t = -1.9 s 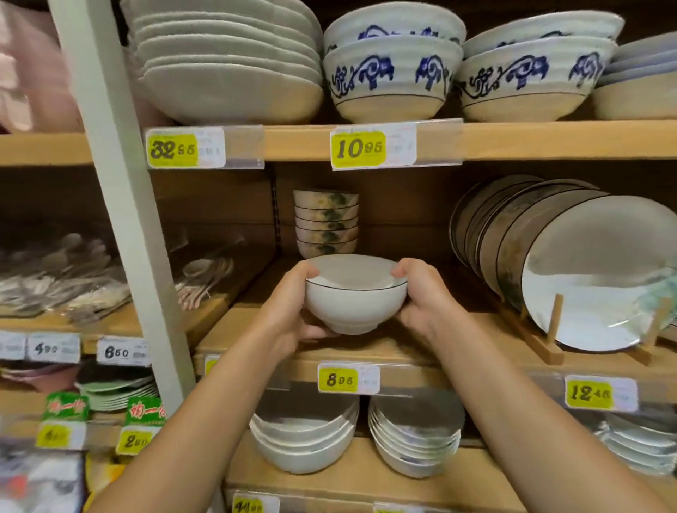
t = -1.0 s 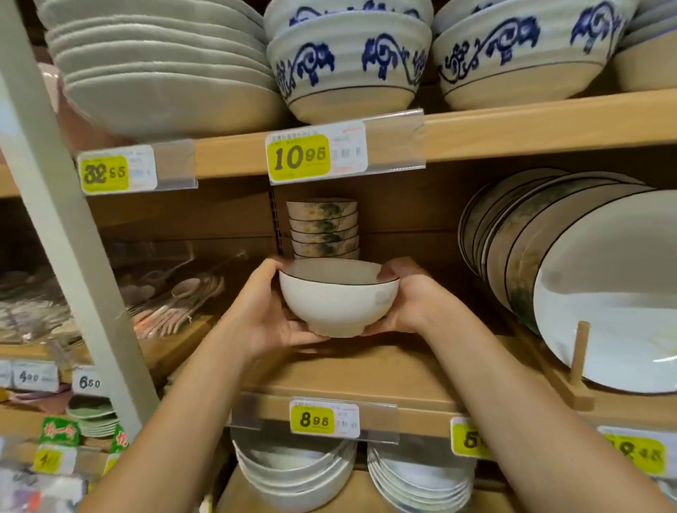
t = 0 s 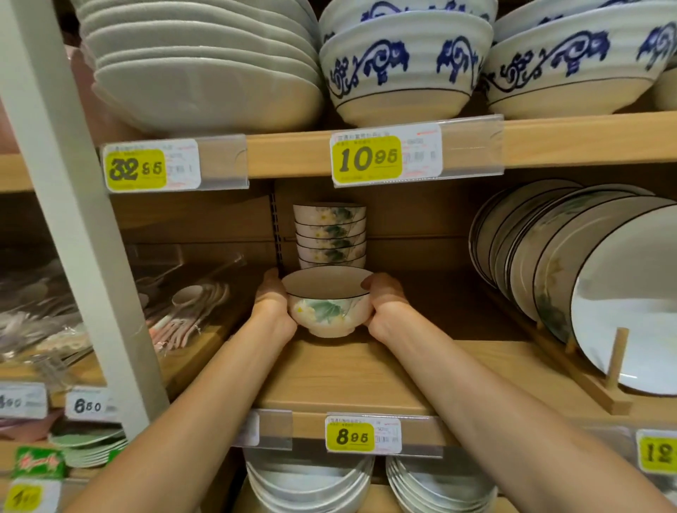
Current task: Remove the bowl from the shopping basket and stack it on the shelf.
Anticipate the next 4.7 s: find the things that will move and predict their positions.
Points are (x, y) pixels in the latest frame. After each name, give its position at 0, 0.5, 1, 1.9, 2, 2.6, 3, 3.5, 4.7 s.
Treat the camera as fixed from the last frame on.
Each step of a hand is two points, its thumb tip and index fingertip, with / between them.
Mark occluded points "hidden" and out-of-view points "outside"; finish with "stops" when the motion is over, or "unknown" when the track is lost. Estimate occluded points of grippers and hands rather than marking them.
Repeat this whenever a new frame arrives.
left hand: (280, 268)/(299, 276) (275, 260)/(295, 262) (284, 266)/(299, 269) (251, 292)/(270, 282) (249, 313)/(269, 299) outside unknown
right hand: (363, 287)/(360, 285) (354, 272)/(349, 276) (355, 265)/(348, 272) (394, 263)/(380, 260) (396, 278)/(378, 270) outside outside outside outside

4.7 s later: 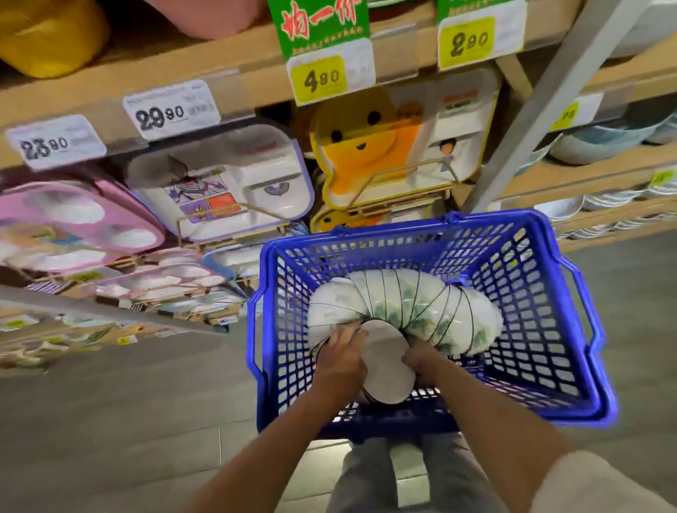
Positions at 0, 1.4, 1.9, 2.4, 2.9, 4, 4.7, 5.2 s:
white floral bowl with dark rim: (384, 362) (537, 135) outside hidden hidden outside outside outside
left hand: (357, 355)/(366, 322) (473, 90)/(525, 51) unknown
right hand: (405, 361)/(402, 352) (671, 115)/(623, 149) unknown

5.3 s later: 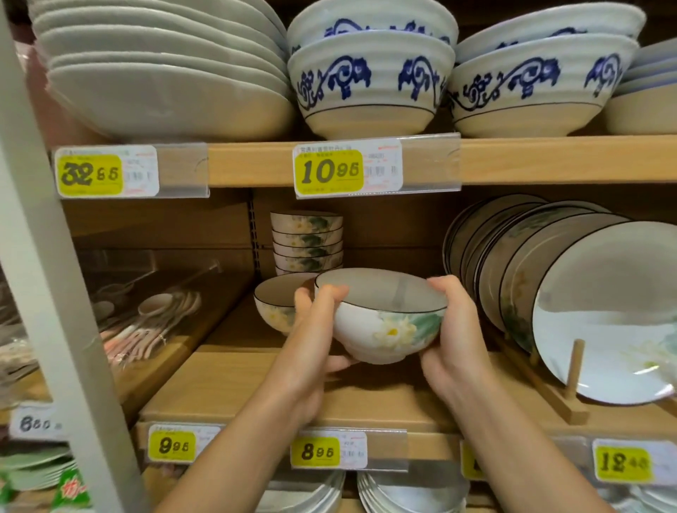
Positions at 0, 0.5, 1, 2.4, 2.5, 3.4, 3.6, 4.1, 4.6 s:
white floral bowl with dark rim: (381, 314) (312, 253) (303, 268) (298, 286) stops
left hand: (344, 288)/(340, 286) (254, 219)/(265, 234) (252, 239)/(264, 245) (252, 272)/(256, 269) (251, 272)/(255, 269) (246, 251)/(262, 262) (270, 280)/(290, 271) outside unknown
right hand: (421, 283)/(405, 281) (353, 224)/(333, 228) (341, 234)/(329, 246) (328, 256)/(340, 266) (327, 256)/(340, 267) (367, 263)/(366, 268) (385, 293)/(370, 282) outside outside

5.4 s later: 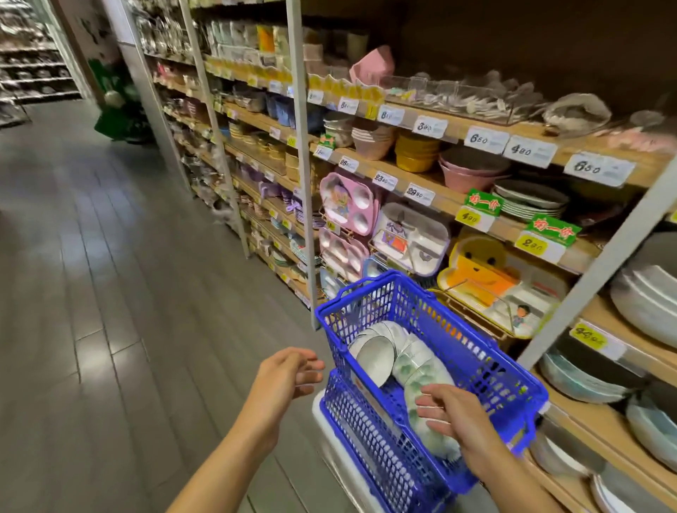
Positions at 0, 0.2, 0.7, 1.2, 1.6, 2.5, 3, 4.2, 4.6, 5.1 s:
white floral bowl with dark rim: (374, 360) (374, 360) (374, 360) (372, 364) (372, 365) (441, 281) (492, 272) outside outside outside
left hand: (299, 360)/(317, 359) (311, 321)/(328, 321) (371, 302)/(371, 306) (379, 346)/(384, 339) (377, 339)/(391, 339) (428, 254)/(449, 254) (477, 242)/(505, 238) outside outside outside
right hand: (427, 391)/(418, 395) (414, 366)/(410, 372) (406, 362)/(404, 367) (382, 379)/(380, 377) (381, 388)/(382, 395) (466, 303)/(473, 292) (528, 302)/(545, 280) outside outside outside

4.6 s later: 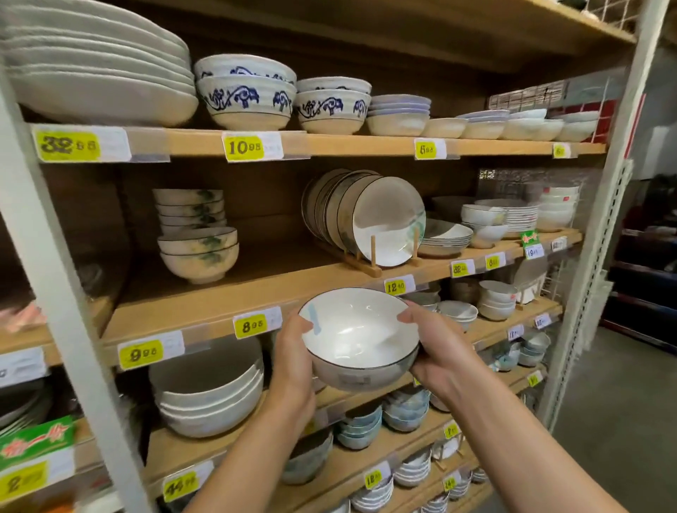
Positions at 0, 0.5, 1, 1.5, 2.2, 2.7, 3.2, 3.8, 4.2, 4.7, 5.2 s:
white floral bowl with dark rim: (359, 337) (324, 281) (304, 261) (284, 245) (291, 248) (283, 246) (283, 251) (235, 199) (201, 207) (200, 221) (199, 227)
left hand: (309, 322)/(328, 308) (280, 276)/(294, 259) (260, 259)/(267, 244) (245, 241)/(254, 234) (259, 231)/(270, 235) (267, 231)/(260, 239) (244, 239)/(256, 242) (232, 180)/(206, 188) (168, 179)/(171, 196) (160, 203)/(175, 214) (155, 219)/(179, 229)
right hand: (398, 325)/(384, 305) (345, 270)/(334, 255) (320, 252)/(307, 238) (304, 226)/(292, 225) (302, 230)/(294, 230) (301, 240)/(300, 229) (307, 227)/(290, 231) (266, 179)/(248, 180) (226, 183)/(212, 194) (223, 194)/(214, 205) (223, 203)/(214, 214)

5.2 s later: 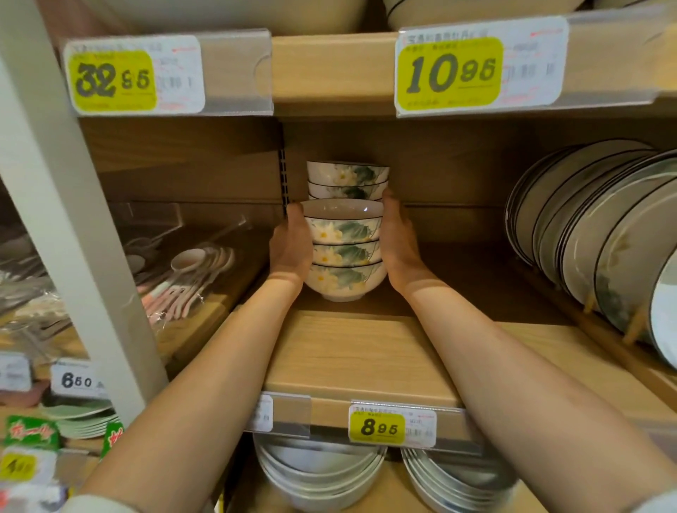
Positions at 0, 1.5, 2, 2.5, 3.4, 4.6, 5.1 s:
left hand: (291, 205)/(319, 220) (286, 205)/(300, 207) (287, 205)/(306, 210) (282, 187)/(294, 199) outside outside outside
right hand: (382, 190)/(368, 203) (393, 198)/(377, 204) (391, 196)/(378, 203) (444, 192)/(427, 198) outside outside outside

